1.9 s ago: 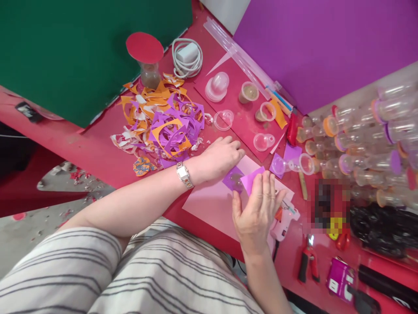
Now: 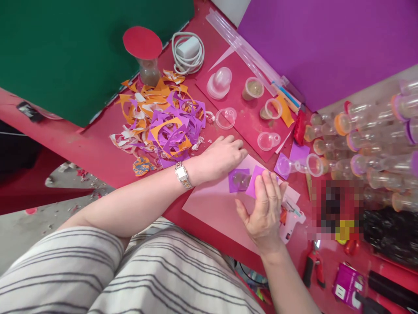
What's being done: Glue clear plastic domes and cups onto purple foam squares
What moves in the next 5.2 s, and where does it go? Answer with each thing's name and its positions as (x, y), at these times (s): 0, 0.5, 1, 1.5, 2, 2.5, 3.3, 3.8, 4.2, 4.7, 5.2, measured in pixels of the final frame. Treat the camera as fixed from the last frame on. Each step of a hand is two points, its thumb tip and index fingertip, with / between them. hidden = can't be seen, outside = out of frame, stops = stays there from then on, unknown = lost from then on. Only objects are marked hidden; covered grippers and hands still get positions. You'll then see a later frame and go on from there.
right hand: (236, 198)/(262, 179) (241, 203)/(263, 182) (236, 193)/(261, 174) (251, 195)/(260, 176) (253, 202)/(275, 183) (240, 193)/(265, 176) (242, 197)/(262, 177) (232, 190)/(265, 170) (236, 191)/(264, 171) (242, 191)/(260, 172) (244, 197)/(281, 175)

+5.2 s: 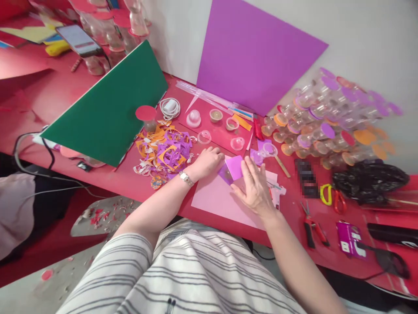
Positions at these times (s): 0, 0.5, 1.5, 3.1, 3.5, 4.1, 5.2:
clear cup hourglass with purple square ends: (232, 170) (229, 167) (250, 171) (230, 168) (228, 166) (228, 169) (232, 160)
left hand: (222, 161)/(221, 163) (220, 162)/(220, 163) (226, 169)/(235, 162) (224, 173)/(225, 173) unknown
right hand: (231, 184)/(243, 160) (227, 179)/(234, 159) (260, 178)/(264, 160) (237, 186)/(236, 168) (224, 185)/(231, 161) (226, 185)/(238, 160) (232, 184)/(244, 160)

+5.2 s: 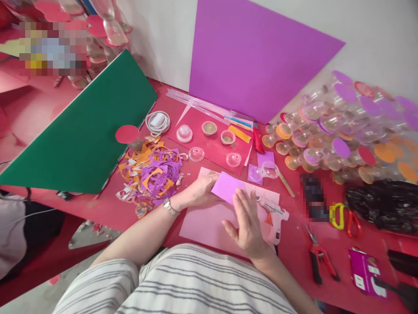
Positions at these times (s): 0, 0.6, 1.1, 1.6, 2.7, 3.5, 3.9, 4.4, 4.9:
clear cup hourglass with purple square ends: (225, 188) (221, 180) (222, 188) (221, 188) (221, 188) (224, 187) (229, 189) (250, 142) (252, 144)
left hand: (225, 197)/(223, 192) (228, 195)/(223, 179) (218, 194)/(223, 187) (215, 193)/(219, 194) (220, 196)/(221, 189) (217, 195)/(224, 187) (225, 198)/(231, 172) (222, 185)/(226, 180) (223, 186)/(225, 185)
right hand: (224, 217)/(236, 196) (237, 215)/(251, 197) (215, 206)/(225, 183) (213, 205)/(222, 183) (214, 206)/(223, 184) (220, 203)/(229, 182) (240, 193)/(235, 167) (252, 144)/(256, 125) (263, 156)/(271, 138)

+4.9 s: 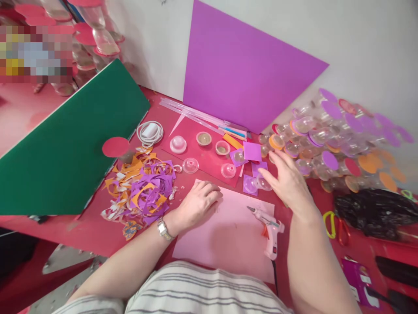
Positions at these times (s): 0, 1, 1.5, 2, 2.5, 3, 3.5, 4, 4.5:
clear plastic cup with dome: (262, 183) (227, 217) (229, 220) (229, 217) (235, 223) (233, 219) (233, 217) (230, 214) (230, 215)
purple foam square with clear dome: (251, 185) hidden hidden hidden hidden (219, 208) (215, 206) (214, 203) (212, 200)
left hand: (220, 201)/(221, 199) (217, 218)/(224, 209) (220, 221)/(221, 217) (217, 221)/(220, 218) (222, 220)/(223, 216) (223, 214)/(227, 204) (214, 219)/(222, 201) (213, 201)/(222, 194) (225, 215)/(226, 191)
right hand: (259, 168)/(266, 150) (217, 221)/(225, 212) (219, 222)/(225, 214) (220, 223)/(226, 213) (233, 226)/(233, 218) (232, 219)/(234, 208) (229, 221)/(233, 207) (227, 219)/(226, 205) (230, 218)/(231, 206)

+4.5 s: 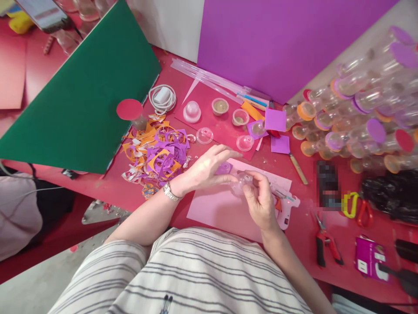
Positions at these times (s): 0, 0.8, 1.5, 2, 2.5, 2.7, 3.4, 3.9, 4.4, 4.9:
clear plastic cup with dome: (243, 183) (238, 189) (236, 191) (234, 188) (237, 191) (239, 199) (236, 192) (233, 192) (240, 190) (231, 194)
craft knife with wooden handle: (298, 167) (298, 167) (298, 167) (298, 167) (298, 167) (298, 167) (301, 163) (304, 176) (302, 174) (250, 190)
purple foam square: (280, 145) (280, 145) (280, 145) (280, 145) (280, 145) (280, 145) (280, 145) (280, 145) (280, 145) (244, 183)
purple foam square: hidden hidden hidden hidden hidden hidden hidden (301, 168) (289, 159) (289, 159)
left hand: (239, 181)/(241, 159) (234, 202)/(246, 186) (240, 205)/(243, 194) (238, 202)/(239, 192) (240, 205)/(242, 191) (245, 214)/(248, 201) (235, 200)/(245, 190) (226, 197)/(240, 189) (249, 211)/(246, 188) (233, 203)/(235, 192)
right hand: (243, 186)/(245, 174) (248, 189)/(244, 187) (245, 196)/(240, 196) (243, 195)/(240, 193) (248, 189)/(244, 195) (273, 187)/(270, 187) (302, 168)/(300, 167) (301, 181)/(304, 180) (299, 177)/(293, 174) (250, 189)/(243, 177)

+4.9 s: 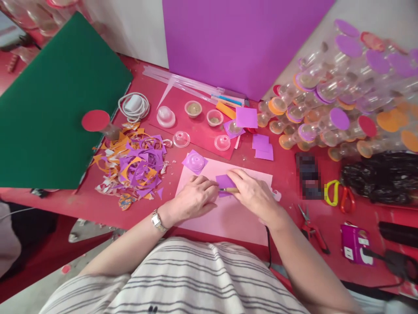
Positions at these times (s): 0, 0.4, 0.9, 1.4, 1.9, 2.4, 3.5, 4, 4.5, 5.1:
craft knife with wooden handle: (231, 190) (231, 183) (287, 141) (227, 201) (220, 208) (220, 209) (220, 208) (220, 208) (218, 207) (217, 205)
purple foam square: (224, 184) (227, 189) (259, 148) stops
right hand: (231, 190)/(223, 178) (229, 182)/(230, 182) (274, 142)/(277, 143) (229, 208)/(223, 199) (224, 212)/(214, 204) (223, 211)/(214, 203) (224, 212)/(215, 203) (223, 211)/(214, 204) (222, 210)/(213, 203) (220, 208)/(212, 200)

